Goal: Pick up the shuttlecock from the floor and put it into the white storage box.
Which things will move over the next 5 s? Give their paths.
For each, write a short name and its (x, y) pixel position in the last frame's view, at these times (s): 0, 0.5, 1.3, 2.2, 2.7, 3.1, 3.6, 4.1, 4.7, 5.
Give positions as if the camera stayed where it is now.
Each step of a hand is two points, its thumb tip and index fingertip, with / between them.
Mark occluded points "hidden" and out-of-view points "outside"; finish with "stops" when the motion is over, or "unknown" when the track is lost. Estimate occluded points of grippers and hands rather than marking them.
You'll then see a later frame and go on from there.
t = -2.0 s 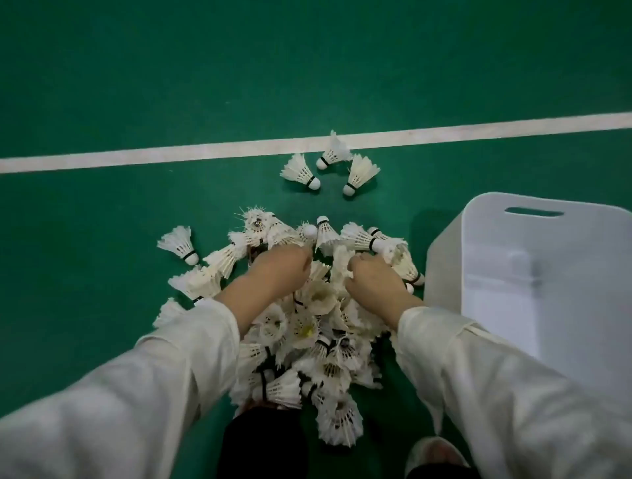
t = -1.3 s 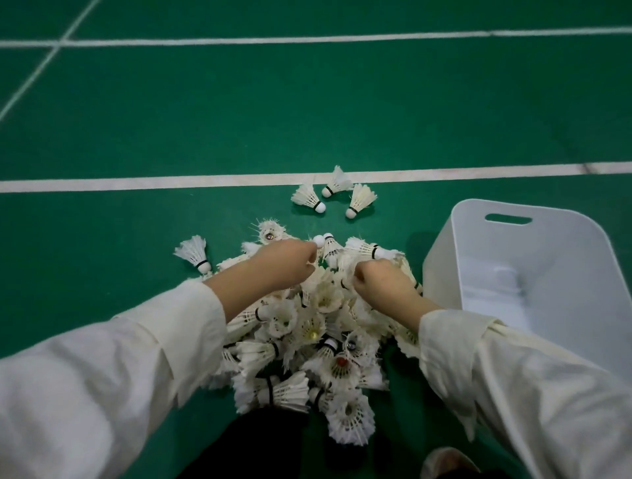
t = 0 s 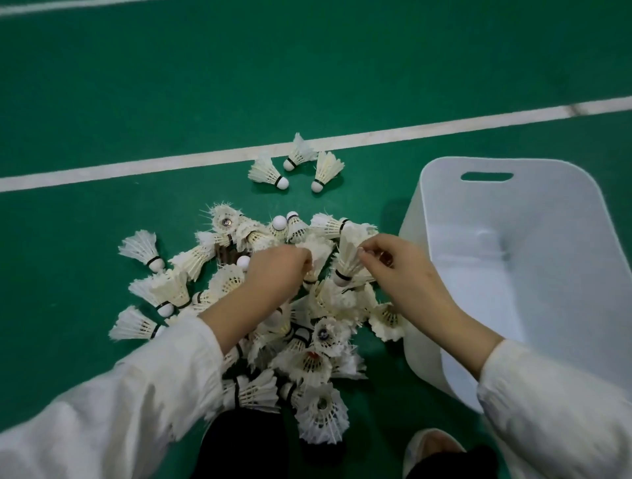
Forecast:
white feather shuttlecock: (350, 252) (488, 224) hidden hidden hidden (432, 237) stops
white feather shuttlecock: (316, 257) (482, 203) (478, 250) (467, 232) (464, 252) (461, 277) stops
cream feather shuttlecock: hidden (404, 257) (424, 303) (467, 250) (469, 250) (456, 230) (456, 227) stops
white feather shuttlecock: hidden hidden hidden hidden hidden hidden hidden (317, 334) (302, 315) (294, 305)
shuttlecock with red dot inside: (310, 364) (310, 364) (310, 364) (310, 364) (310, 364) (310, 364) (310, 364) (310, 364) (298, 362) (283, 330)
left hand: (305, 258)/(304, 260) (477, 185)/(461, 191) (474, 249)/(467, 252) (473, 264)/(467, 262) (482, 291)/(497, 262) (361, 294)/(366, 287) (327, 303)/(329, 298) (282, 317)/(287, 312) (199, 308)/(225, 284) (229, 305)/(229, 299)
right hand: (361, 246)/(353, 252) (498, 229)/(485, 235) (495, 266)/(480, 237) (479, 241)/(472, 222) (475, 261)/(483, 260) (472, 242)/(465, 240) (436, 226)/(427, 223) (293, 346)/(322, 345) (303, 331)/(302, 334) (285, 302)/(291, 299)

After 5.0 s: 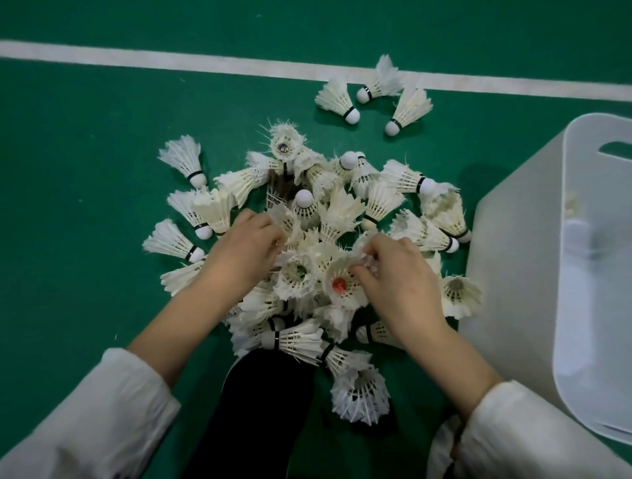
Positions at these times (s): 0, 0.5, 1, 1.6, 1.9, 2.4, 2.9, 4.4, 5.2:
white feather shuttlecock: (365, 259) (360, 246) (355, 233) (484, 155) outside (594, 226) (579, 227) stops
white feather shuttlecock: (283, 223) (277, 215) (270, 223) (392, 117) outside (574, 232) (575, 231) (594, 250) (615, 237)
white feather shuttlecock: (296, 275) (296, 275) (290, 284) (451, 183) outside outside outside (619, 301) (619, 301)
shuttlecock with red dot inside: (342, 283) (349, 300) stops
left hand: (285, 242)/(284, 235) (272, 222)/(259, 219) (283, 283)/(281, 265) (421, 172)/(398, 175) outside outside/(600, 273) outside/(603, 266) outside (576, 230)/(546, 228)
right hand: (358, 253)/(364, 251) (333, 239)/(350, 257) (350, 232)/(359, 246) (488, 184)/(494, 183) outside (608, 232)/(598, 238) outside outside outside

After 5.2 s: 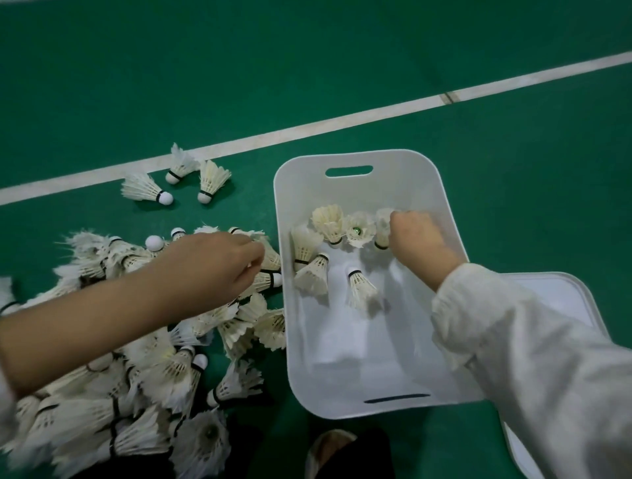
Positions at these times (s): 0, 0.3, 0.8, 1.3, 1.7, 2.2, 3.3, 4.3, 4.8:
white feather shuttlecock: hidden hidden hidden (193, 305) (182, 294) (135, 329) (91, 289) (385, 233) (385, 246)
cream feather shuttlecock: hidden hidden (100, 363) (137, 352) (139, 350) (40, 352) (42, 337) (364, 287) (354, 291)
white feather shuttlecock: hidden hidden hidden (50, 378) (50, 378) (22, 305) (7, 305) (348, 230) (330, 240)
left hand: (265, 260)/(260, 261) (239, 277)/(235, 277) (96, 321)/(105, 318) (144, 357)/(149, 342) (139, 370)/(146, 358) outside/(31, 306) (24, 317)/(28, 323) (359, 257)/(351, 262) (350, 260)/(343, 265)
right hand: (405, 230)/(400, 227) (392, 231)/(387, 222) (164, 291)/(174, 279) (195, 316)/(199, 298) (172, 297)/(189, 290) (136, 338)/(146, 339) (91, 293)/(102, 292) (395, 251)/(392, 258) (396, 266)/(374, 239)

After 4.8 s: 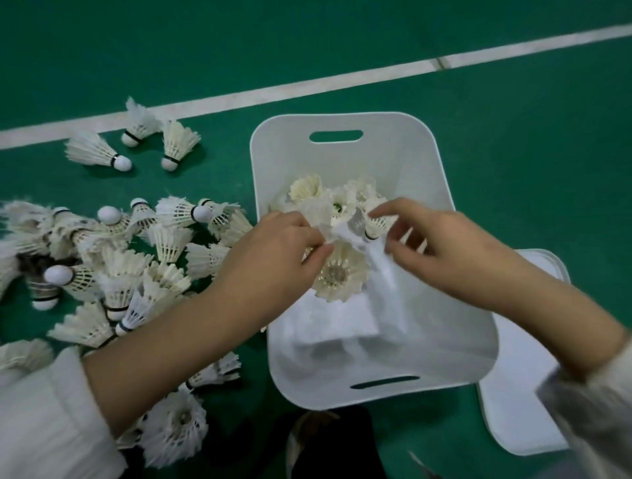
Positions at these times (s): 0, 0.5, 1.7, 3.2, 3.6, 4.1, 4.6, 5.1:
cream feather shuttlecock: (339, 271) (386, 213) (355, 236) hidden hidden hidden hidden hidden
white feather shuttlecock: (312, 213) (313, 190) (321, 252) hidden hidden hidden hidden hidden
shuttlecock with red dot inside: outside outside outside outside (13, 340) outside (5, 318) outside
cream feather shuttlecock: hidden hidden hidden (54, 340) (54, 340) outside outside outside
left hand: (335, 236)/(326, 242) (337, 223)/(330, 209) (319, 271)/(314, 268) outside/(4, 342) (25, 323)/(23, 304) outside outside outside
right hand: (387, 243)/(363, 213) (392, 236)/(393, 236) (360, 245)/(337, 216) (100, 300)/(147, 290) (123, 321)/(140, 320) (98, 318)/(105, 317) (93, 322)/(108, 320) (57, 319)/(58, 317)

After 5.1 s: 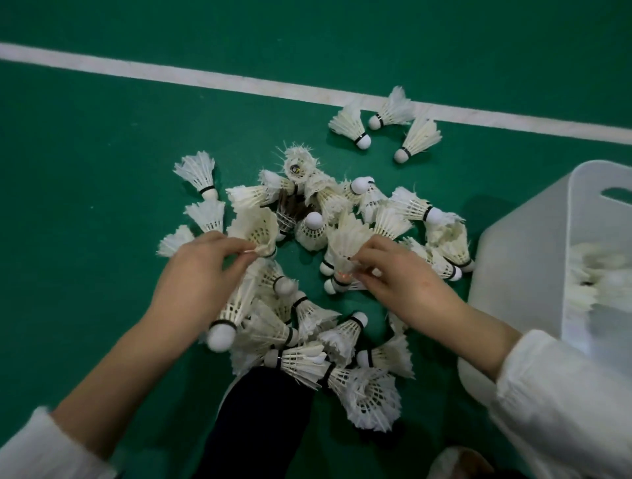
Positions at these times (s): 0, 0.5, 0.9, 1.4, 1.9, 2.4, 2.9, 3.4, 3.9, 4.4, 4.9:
shuttlecock with red dot inside: (348, 248) outside outside hidden hidden hidden hidden hidden (630, 328) stops
cream feather shuttlecock: (255, 230) outside outside outside outside (603, 301) (579, 313) hidden hidden hidden hidden
cream feather shuttlecock: (235, 308) (502, 259) (623, 327) (603, 377) (607, 379) outside outside outside (525, 299) (529, 313) hidden
left hand: (259, 250)/(258, 243) (620, 204)/(585, 196) outside outside outside outside outside/(626, 308) outside (517, 308)/(490, 307) (511, 317)/(488, 314) (401, 243)/(390, 244)
right hand: (353, 267)/(346, 264) outside outside (624, 336)/(614, 338) outside (591, 317)/(576, 312) (577, 326)/(578, 292) outside/(624, 322) (537, 319)/(523, 305) (540, 324)/(524, 315) (522, 234)/(499, 224)

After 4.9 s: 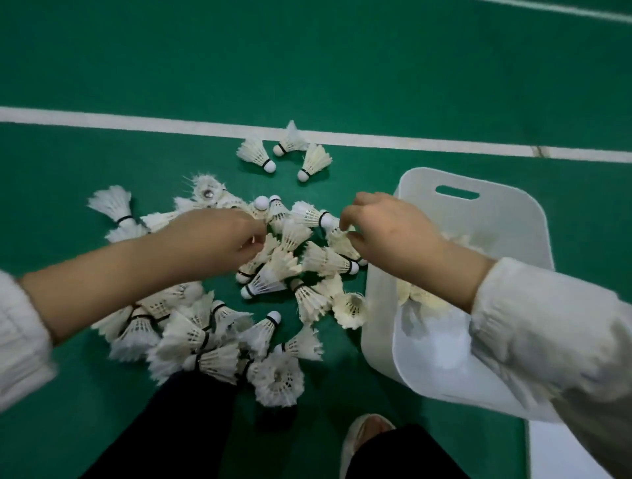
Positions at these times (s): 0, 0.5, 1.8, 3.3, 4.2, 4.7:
cream feather shuttlecock: (279, 267) (274, 262) (219, 274) (512, 244) (475, 317) (493, 332)
white feather shuttlecock: (126, 232) (126, 232) (111, 237) (507, 214) (470, 279) (475, 286)
white feather shuttlecock: hidden (180, 286) (113, 277) (401, 259) (407, 330) (414, 336)
left hand: (267, 240)/(264, 243) (174, 273)/(171, 278) (117, 221)/(107, 215) (512, 217)/(490, 214) (469, 290)/(459, 289) (490, 305)/(474, 292)
right hand: (350, 223)/(341, 218) (282, 261)/(287, 261) (225, 279)/(229, 282) (528, 256)/(518, 257) (482, 330)/(468, 322) (475, 309)/(472, 299)

